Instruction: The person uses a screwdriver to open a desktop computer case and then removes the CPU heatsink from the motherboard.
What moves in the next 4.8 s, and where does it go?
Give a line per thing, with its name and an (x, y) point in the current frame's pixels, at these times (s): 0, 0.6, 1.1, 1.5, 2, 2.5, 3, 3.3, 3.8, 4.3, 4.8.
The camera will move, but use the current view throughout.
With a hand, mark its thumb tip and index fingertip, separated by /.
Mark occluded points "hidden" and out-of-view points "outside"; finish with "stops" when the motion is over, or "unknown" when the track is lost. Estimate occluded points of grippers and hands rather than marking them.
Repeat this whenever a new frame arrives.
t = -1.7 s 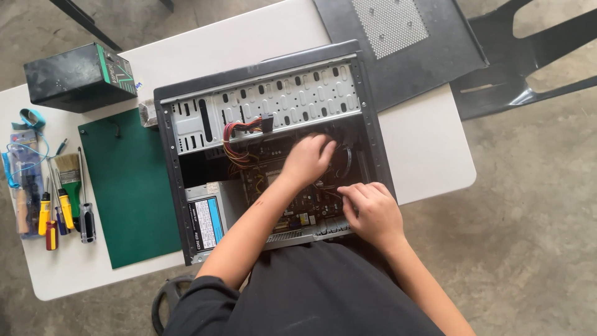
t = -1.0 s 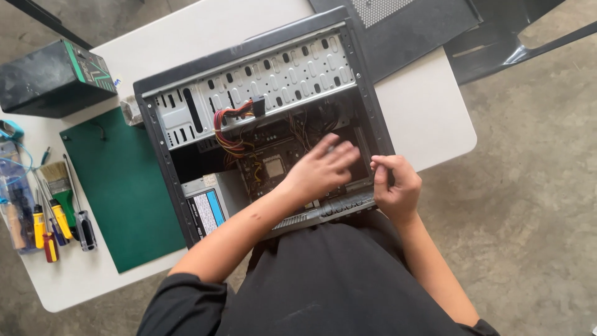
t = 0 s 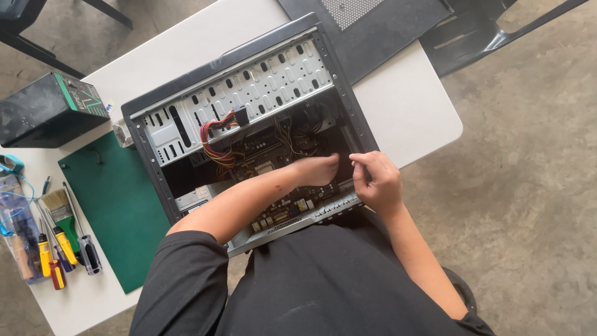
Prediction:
black internal cable bundle: (306, 129) (306, 129) (306, 129) (306, 129) (320, 151) (322, 149) (320, 146) (307, 132) (314, 138) (301, 131) (301, 135)
left hand: (326, 172)/(327, 168) (325, 167)/(332, 166) (321, 173)/(314, 169) (334, 176)/(326, 168) (326, 168)/(321, 167) (330, 175)/(320, 168) (339, 188)/(328, 176) (314, 162)/(316, 158) (317, 174)/(327, 172) (320, 153)/(319, 144) (319, 141)/(312, 143)

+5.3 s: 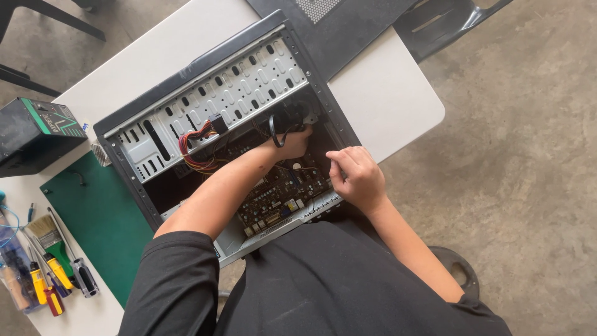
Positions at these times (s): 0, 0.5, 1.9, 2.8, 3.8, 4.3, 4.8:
black internal cable bundle: (275, 129) (285, 131) (268, 118) (284, 139) (291, 127) stops
left hand: (294, 138)/(287, 138) (298, 140)/(294, 138) (276, 161)/(287, 150) (267, 145)/(264, 128) (298, 107)/(291, 114) (296, 92)/(287, 99) (299, 91)/(292, 96)
right hand: (335, 159)/(328, 157) (333, 158)/(326, 157) (335, 159)/(327, 157) (305, 119)/(309, 119) (307, 122)/(315, 122) (297, 123)/(304, 121) (299, 135)/(302, 131)

